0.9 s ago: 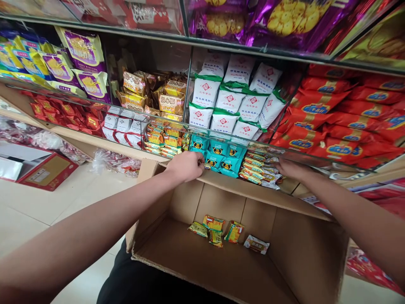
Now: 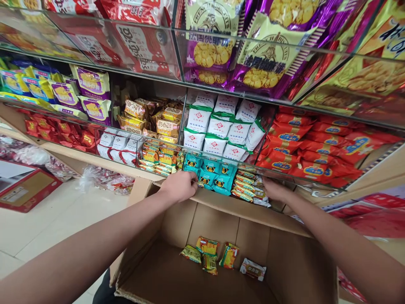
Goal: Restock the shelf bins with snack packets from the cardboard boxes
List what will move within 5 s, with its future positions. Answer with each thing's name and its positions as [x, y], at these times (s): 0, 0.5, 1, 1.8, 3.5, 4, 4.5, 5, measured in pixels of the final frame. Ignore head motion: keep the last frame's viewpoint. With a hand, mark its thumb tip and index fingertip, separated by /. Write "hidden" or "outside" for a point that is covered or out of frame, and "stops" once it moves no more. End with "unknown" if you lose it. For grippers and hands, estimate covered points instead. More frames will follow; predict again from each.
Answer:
white and brown snack packet: [253, 269] [253, 269] [253, 269] [282, 237] hidden hidden hidden hidden
right hand: [265, 187]/[259, 178] [258, 186]/[252, 178] [270, 256]/[265, 249] [286, 248]/[279, 228] [277, 184]/[275, 177] unknown

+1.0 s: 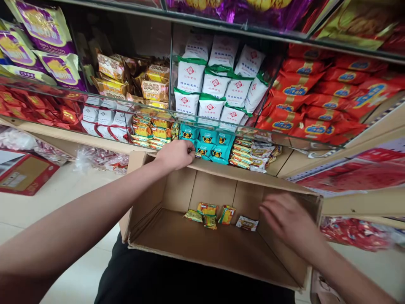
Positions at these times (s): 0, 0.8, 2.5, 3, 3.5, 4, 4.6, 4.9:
white and brown snack packet: [247, 224] [274, 192] hidden hidden hidden hidden hidden hidden
left hand: [193, 154]/[192, 154] [193, 152]/[190, 155] [191, 155]/[192, 155] [192, 155]/[193, 154] [192, 154]/[193, 154] [192, 155]/[193, 155] [192, 151]/[190, 153] [203, 191]/[218, 178]
right hand: [262, 210]/[257, 205] [276, 202]/[271, 186] [272, 150]/[270, 144] unknown

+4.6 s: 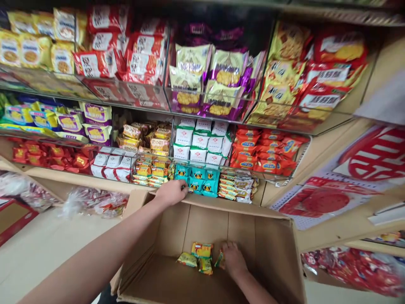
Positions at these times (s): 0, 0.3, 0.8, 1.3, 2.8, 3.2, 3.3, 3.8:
yellow and green snack packet: [221, 258] [224, 249] [225, 252] [222, 249] hidden hidden hidden hidden
left hand: [188, 186]/[187, 188] [197, 220]/[208, 207] [226, 240]/[224, 244] [219, 230]/[224, 246] [183, 187]/[180, 192] stops

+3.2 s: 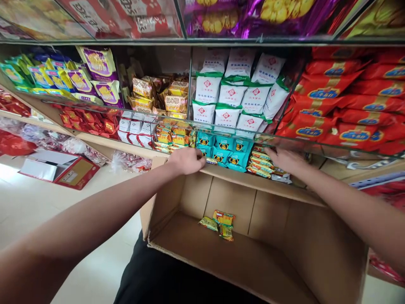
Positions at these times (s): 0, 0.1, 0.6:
right hand: [269, 153]/[274, 152] [272, 167]/[273, 158] [227, 220]/[223, 215]

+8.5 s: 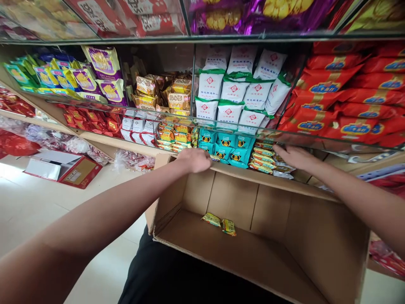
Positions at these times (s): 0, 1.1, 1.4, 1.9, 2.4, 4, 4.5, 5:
yellow and green snack packet: [228, 227] [249, 227] [246, 221] [251, 219] [253, 229] hidden hidden hidden
left hand: [210, 160]/[210, 163] [240, 217]/[241, 215] [234, 208]/[236, 213] [235, 207]/[237, 213] [266, 214]/[262, 215] [211, 152]/[207, 157] [210, 155]/[209, 156] unknown
right hand: [284, 140]/[288, 148] [270, 224]/[260, 226] [267, 227]/[262, 224] [260, 231]/[255, 221] [256, 240]/[254, 233] [275, 142]/[277, 141] [272, 143]/[276, 144] [286, 179]/[286, 171]

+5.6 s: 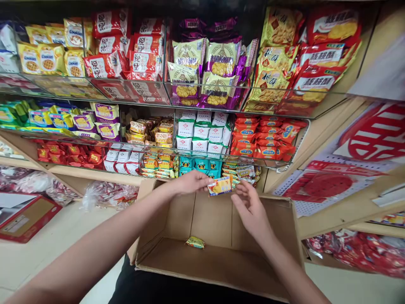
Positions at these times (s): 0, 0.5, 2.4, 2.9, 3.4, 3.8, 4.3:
orange and blue snack packet: [220, 186] [225, 215] hidden hidden hidden hidden hidden
left hand: [215, 180]/[210, 189] [223, 212]/[218, 206] [185, 176]/[185, 176] stops
right hand: [236, 197]/[239, 185] [240, 211]/[232, 213] [258, 176]/[258, 173] [252, 177]/[254, 173] [252, 177]/[251, 176] [243, 176]/[241, 169] [245, 181]/[245, 177]

